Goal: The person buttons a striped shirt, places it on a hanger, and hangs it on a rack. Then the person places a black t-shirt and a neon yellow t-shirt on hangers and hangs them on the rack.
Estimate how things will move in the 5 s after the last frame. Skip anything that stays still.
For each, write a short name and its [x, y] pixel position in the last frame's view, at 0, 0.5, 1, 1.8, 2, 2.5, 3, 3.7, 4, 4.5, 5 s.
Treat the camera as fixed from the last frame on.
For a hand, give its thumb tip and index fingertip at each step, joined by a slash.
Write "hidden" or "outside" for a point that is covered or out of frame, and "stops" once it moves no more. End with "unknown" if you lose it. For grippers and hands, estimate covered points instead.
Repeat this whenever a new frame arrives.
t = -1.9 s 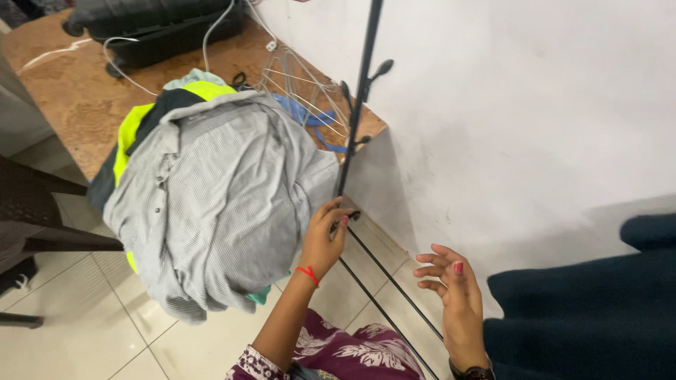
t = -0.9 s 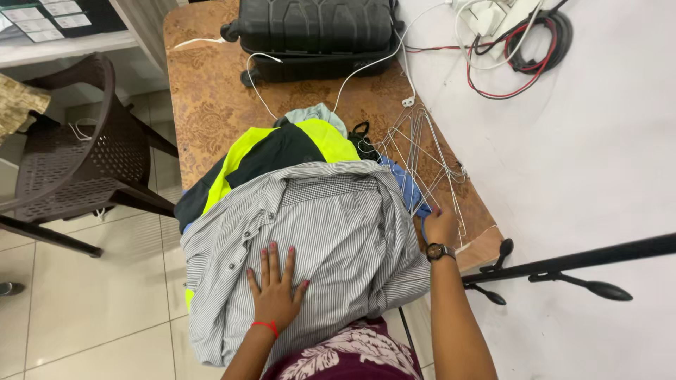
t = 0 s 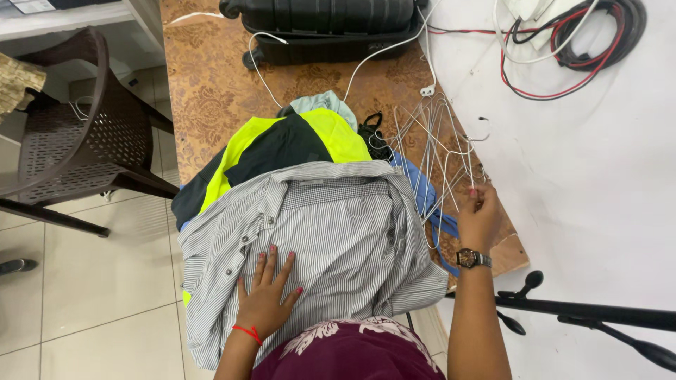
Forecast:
grey striped button-up shirt: [312, 251] [312, 251] [318, 254] [310, 254] [311, 244] [317, 245] [307, 243] [307, 241] [302, 238] [304, 234] [308, 245]
white wire hanger: [456, 146] [462, 143] [393, 182] [312, 177] [309, 176] [323, 182] [305, 173] [308, 157] [309, 148] hidden hidden
left hand: [302, 291]/[293, 254] [302, 289]/[293, 252] [263, 242]/[247, 227] [285, 201]/[281, 205] [303, 226]/[291, 217] [338, 218]/[334, 200] [355, 213]/[352, 206] [271, 240]/[266, 236] [246, 237]/[243, 234] [280, 250]/[259, 239] [246, 289]/[232, 285]
right hand: [473, 191]/[475, 190] [487, 199]/[486, 192] [477, 225]/[474, 206] [340, 166]/[337, 160] [336, 168]/[336, 162] [406, 206]/[415, 201] [352, 284]/[354, 275] [300, 149]/[313, 142] [309, 134]/[311, 135] [337, 112]/[341, 114] [271, 195]/[258, 182]

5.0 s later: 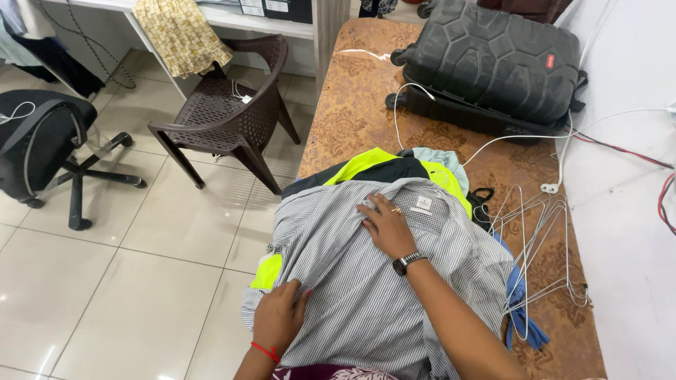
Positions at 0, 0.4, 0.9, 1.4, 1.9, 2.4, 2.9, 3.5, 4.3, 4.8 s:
grey striped button-up shirt: [375, 280] [370, 290] [376, 303] [360, 318] [364, 310] [366, 307] [381, 281] [378, 268] [386, 274] [383, 275]
left hand: [308, 294]/[297, 285] outside/[250, 368] outside/[287, 367] outside outside [342, 284]/[344, 280] [392, 224]/[387, 215] [402, 212]/[398, 214] [401, 221]/[399, 223] [400, 220]/[399, 220]
right hand: [363, 221]/[357, 205] [381, 208]/[384, 203] [436, 345]/[476, 335] outside outside [459, 289]/[452, 279] [433, 238]/[433, 237] [423, 232]/[424, 233] [410, 227]/[409, 222] [406, 226]/[406, 223]

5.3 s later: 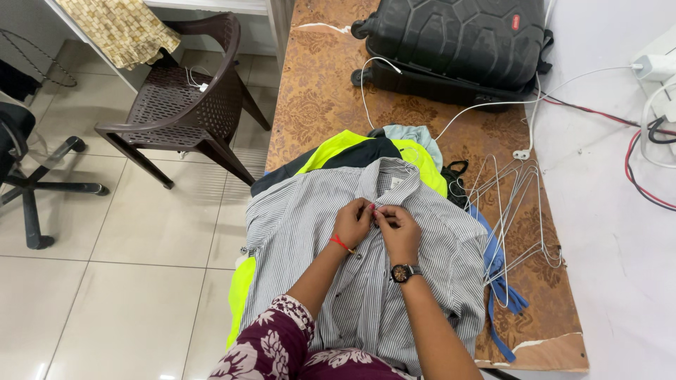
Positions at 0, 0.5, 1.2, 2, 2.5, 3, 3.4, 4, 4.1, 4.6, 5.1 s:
left hand: [372, 207]/[373, 209] [372, 210]/[373, 211] [372, 211]/[376, 214] [377, 217]/[379, 219] [378, 193]/[376, 196] [373, 218]/[367, 217] [374, 227]/[370, 225] [372, 237]/[367, 235] [372, 236]/[368, 235] stops
right hand: [378, 214]/[381, 208] [383, 212]/[380, 207] [377, 218]/[382, 216] [386, 220]/[386, 215] [380, 223]/[390, 220] [383, 229]/[389, 230] [389, 227]/[385, 227] [384, 239]/[389, 237] [382, 238]/[390, 232] [385, 239]/[382, 234] [385, 243]/[383, 242]

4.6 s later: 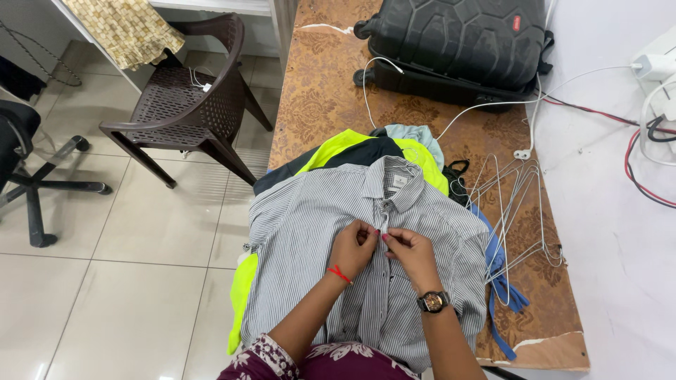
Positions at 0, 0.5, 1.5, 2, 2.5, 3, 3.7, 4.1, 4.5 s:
left hand: [376, 232]/[372, 233] [377, 236]/[376, 234] [378, 234]/[374, 232] [377, 231]/[375, 230] [385, 195]/[383, 190] [375, 209]/[373, 197] [379, 224]/[374, 222] [378, 231]/[372, 230] [379, 233]/[372, 234]
right hand: [388, 237]/[385, 231] [388, 241]/[386, 239] [385, 237]/[385, 232] [386, 235]/[387, 228] [395, 195]/[397, 192] [391, 213]/[401, 209] [393, 230]/[394, 228] [387, 228]/[395, 228] [385, 234]/[384, 228]

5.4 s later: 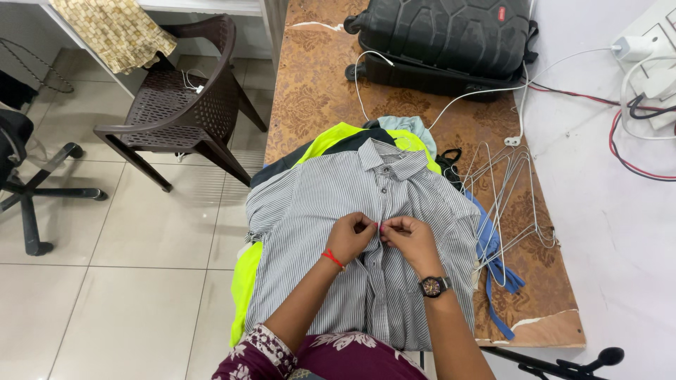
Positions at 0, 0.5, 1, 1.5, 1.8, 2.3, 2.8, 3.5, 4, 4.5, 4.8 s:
left hand: [375, 225]/[372, 227] [370, 222]/[369, 228] [372, 235]/[357, 223] [347, 260]/[334, 253] [352, 260]/[346, 254] [355, 268]/[349, 267] [358, 267]/[353, 264] [353, 261]/[353, 264] [337, 249]/[334, 252] [316, 182]/[305, 165] [296, 176]/[297, 168]
right hand: [384, 227]/[384, 225] [378, 227]/[379, 225] [385, 231]/[387, 225] [372, 267]/[380, 270] [375, 268]/[379, 269] [363, 268]/[366, 263] [372, 272]/[367, 266] [358, 271]/[363, 268] [400, 246]/[399, 242] [449, 229]/[474, 215] [446, 222]/[470, 210]

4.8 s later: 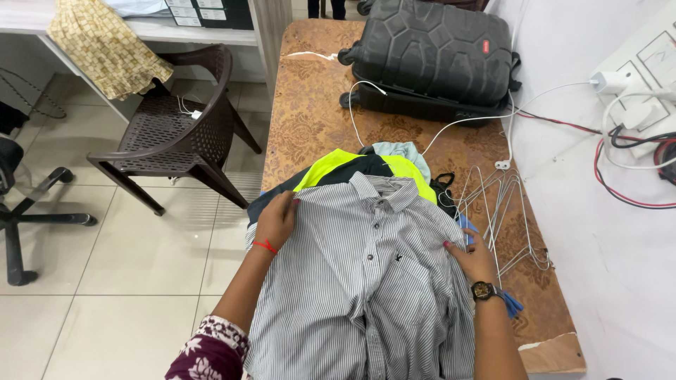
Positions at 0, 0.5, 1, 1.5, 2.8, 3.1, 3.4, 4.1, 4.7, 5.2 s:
grey striped button-up shirt: [364, 274] [380, 273] [351, 240] [364, 245] [367, 254] [368, 257] [365, 255] [363, 250] stops
left hand: [292, 205]/[293, 196] [259, 198]/[262, 184] [300, 140]/[296, 111] [322, 347]/[308, 336] [357, 237]/[349, 236] [358, 241]/[349, 245] [353, 243]/[347, 245] [350, 246]/[350, 247] stops
right hand: [445, 247]/[468, 234] [517, 247]/[523, 237] [456, 156]/[469, 140] [363, 315]/[365, 313] [364, 230]/[372, 227] [374, 233]/[380, 233] [355, 244]/[362, 241] [357, 248]/[358, 245] stops

